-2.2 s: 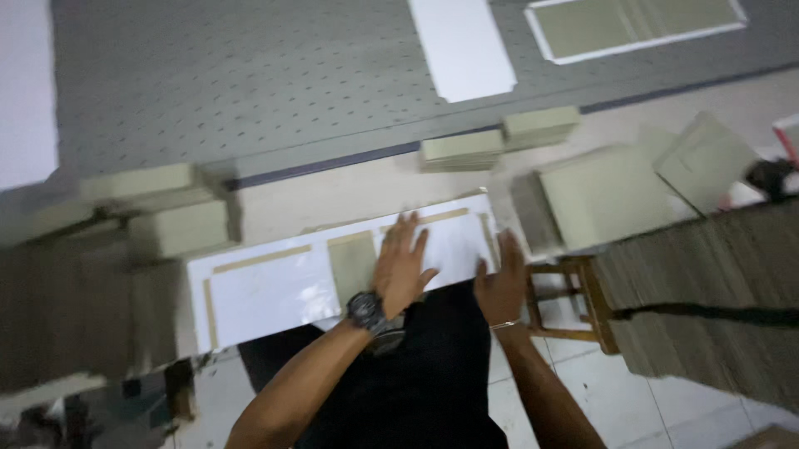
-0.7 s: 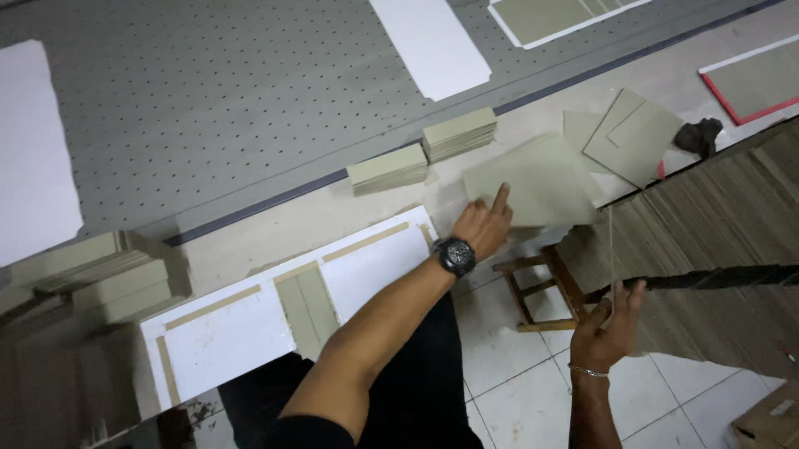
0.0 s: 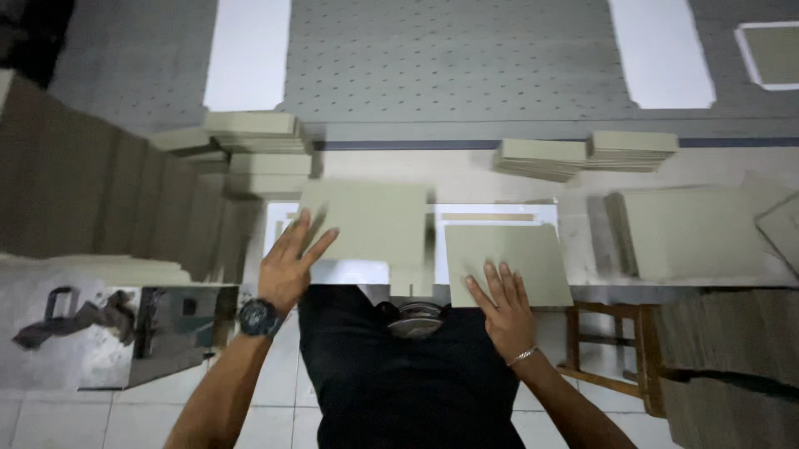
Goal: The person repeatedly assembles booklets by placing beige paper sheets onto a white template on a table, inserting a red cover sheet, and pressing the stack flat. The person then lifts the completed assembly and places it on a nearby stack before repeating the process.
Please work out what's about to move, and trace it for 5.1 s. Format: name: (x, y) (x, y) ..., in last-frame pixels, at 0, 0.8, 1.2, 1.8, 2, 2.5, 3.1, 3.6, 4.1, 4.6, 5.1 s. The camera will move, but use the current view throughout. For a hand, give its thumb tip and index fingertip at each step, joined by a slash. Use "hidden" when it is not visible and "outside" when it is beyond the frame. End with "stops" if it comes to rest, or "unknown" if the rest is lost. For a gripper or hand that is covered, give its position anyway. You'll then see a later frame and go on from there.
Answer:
red cover sheet with white back: (250, 50) (250, 50) (250, 50) (250, 50) (250, 50) (250, 50) (307, 1) (293, 22) (291, 181) (422, 211) (354, 249)
large beige cardboard panel: (506, 264) (486, 255) (478, 254) (478, 254) (478, 254) (478, 254) (478, 254) (478, 254) (478, 254) (478, 254) hidden
large beige cardboard panel: (365, 221) (334, 266) (337, 262) (335, 259) (335, 256) (333, 260) (334, 262) (334, 262) (334, 262) (334, 262) hidden
left hand: (305, 252)/(337, 233) (290, 292)/(308, 275) (294, 291)/(310, 274) (296, 290)/(311, 264) (303, 292)/(312, 259) (364, 255)/(362, 239) (355, 252)/(359, 239) (342, 246)/(348, 236) (381, 190)/(387, 142) (344, 182)/(350, 160) (282, 219)/(262, 220)
right hand: (490, 301)/(469, 282) (468, 292)/(446, 272) (375, 281)/(380, 248) (369, 275)/(376, 243) (367, 271)/(375, 238) (383, 207)/(387, 173) (341, 134)/(351, 104) (388, 111)/(375, 96) (524, 218)/(512, 215) (712, 250)/(750, 255) (610, 236)/(610, 233)

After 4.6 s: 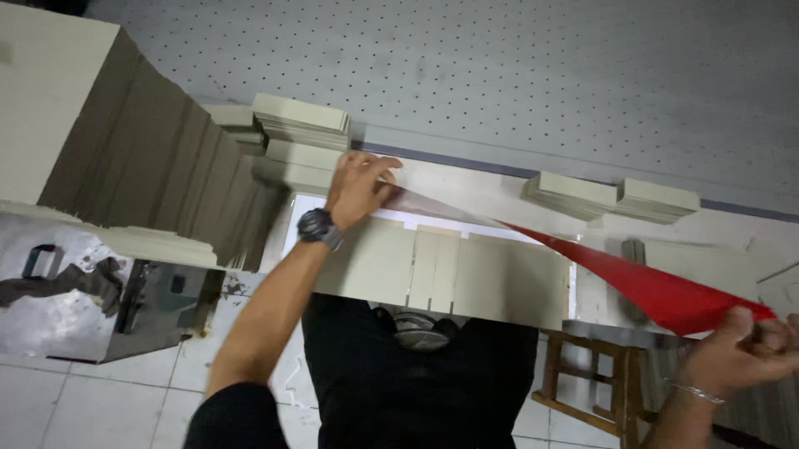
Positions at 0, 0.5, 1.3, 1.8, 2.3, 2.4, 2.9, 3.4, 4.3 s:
red cover sheet with white back: (549, 247) (453, 267) (428, 259) (441, 258) (462, 255) (462, 254) (456, 258) (445, 261) (442, 262)
left hand: (387, 187)/(400, 167) (321, 215)/(299, 212) (323, 231)/(303, 230) (324, 231)/(306, 233) (319, 233)/(300, 233) (320, 234)/(300, 234) (319, 229)/(297, 231) (331, 230)/(303, 209) (376, 242)/(362, 212)
right hand: (745, 311)/(783, 321) (637, 280)/(636, 277) (599, 281)/(595, 270) (595, 281)/(591, 272) (566, 270)/(568, 262) (562, 268)/(566, 262) (562, 270)/(565, 260) (565, 256)/(574, 256) (513, 274)/(541, 255)

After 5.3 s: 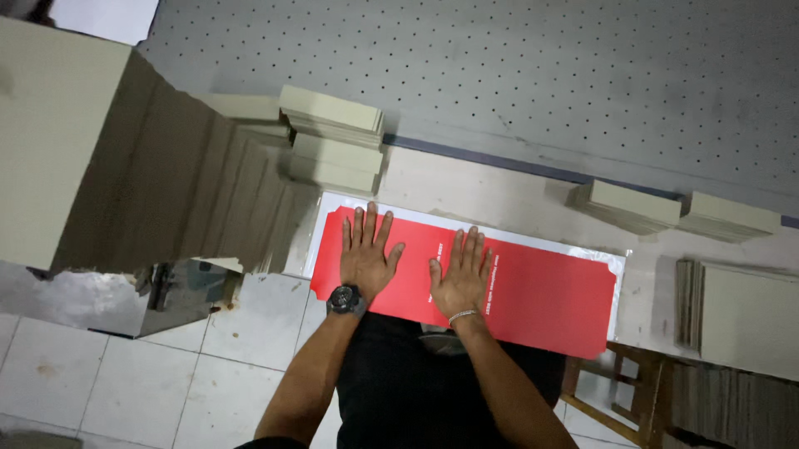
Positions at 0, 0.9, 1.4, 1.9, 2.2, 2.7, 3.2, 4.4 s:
red cover sheet with white back: (464, 281) (465, 282) (481, 269) (579, 86) (670, 112) stops
large beige cardboard panel: hidden hidden hidden (685, 108) (750, 131) stops
large beige cardboard panel: hidden hidden hidden (477, 66) (591, 93) stops
narrow beige cardboard strip: hidden hidden hidden (559, 86) (658, 108) stops
narrow beige cardboard strip: hidden hidden hidden (587, 92) (681, 114) stops
narrow beige cardboard strip: hidden hidden hidden hidden hidden (632, 192) (506, 276) (456, 289)
narrow beige cardboard strip: hidden hidden hidden hidden hidden (635, 196) (512, 277) (479, 294)
left hand: (404, 246)/(390, 214) (368, 307)/(377, 272) (329, 259)/(340, 247) (387, 0)/outside (462, 98)/(459, 72) (514, 188)/(516, 169) (526, 271)/(513, 253) (452, 336)/(462, 282)
right hand: (431, 262)/(459, 235) (547, 352)/(565, 314) (646, 317)/(636, 298) (781, 103)/outside (623, 203)/(632, 176) (624, 202)/(634, 181) (511, 265)/(510, 255) (472, 289)/(483, 264)

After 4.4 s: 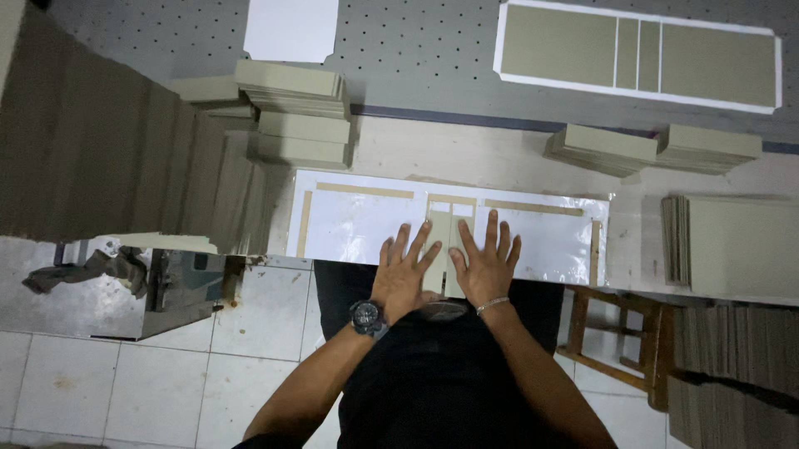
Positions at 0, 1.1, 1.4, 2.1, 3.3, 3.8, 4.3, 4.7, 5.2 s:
large beige cardboard panel: (745, 247) (745, 247) (745, 247) (764, 244) (550, 256) (533, 249) (531, 246) (523, 248) (523, 248)
large beige cardboard panel: hidden hidden hidden (722, 237) (347, 224) (353, 233) (366, 232) stops
left hand: (437, 298)/(441, 243) (590, 277)/(612, 234) (677, 290)/(709, 261) (716, 283)/(721, 273) (307, 233)/(308, 233) (321, 261)/(316, 270) (331, 259)/(329, 274) (333, 259)/(332, 271) (329, 256)/(322, 272)
right hand: (453, 249)/(462, 223) (653, 289)/(700, 270) (722, 312)/(764, 295) (741, 291)/(768, 266) (570, 284)/(577, 281) (543, 278)/(550, 276) (527, 288)/(533, 288) (400, 246)/(413, 213) (405, 241)/(415, 207)

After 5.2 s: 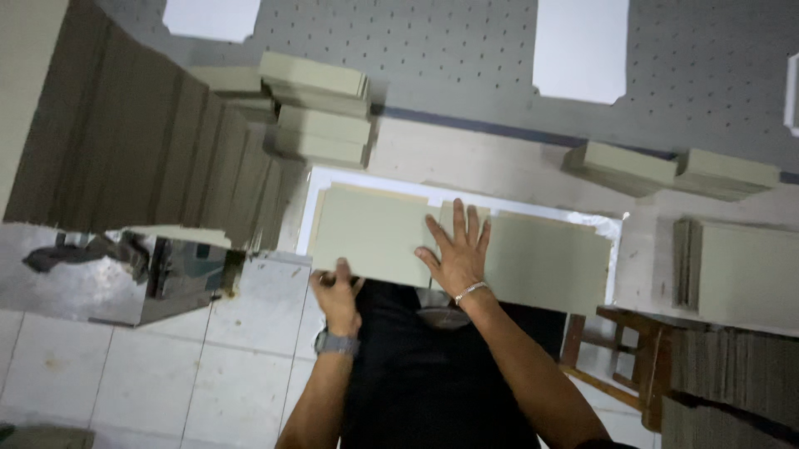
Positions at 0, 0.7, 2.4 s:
red cover sheet with white back: (581, 47) outside (598, 243)
left hand: (340, 259)/(332, 274) (411, 212)/(395, 202) (392, 168)/(382, 132)
right hand: (418, 249)/(430, 215) (545, 89)/(588, 70) (771, 285)/(781, 276)

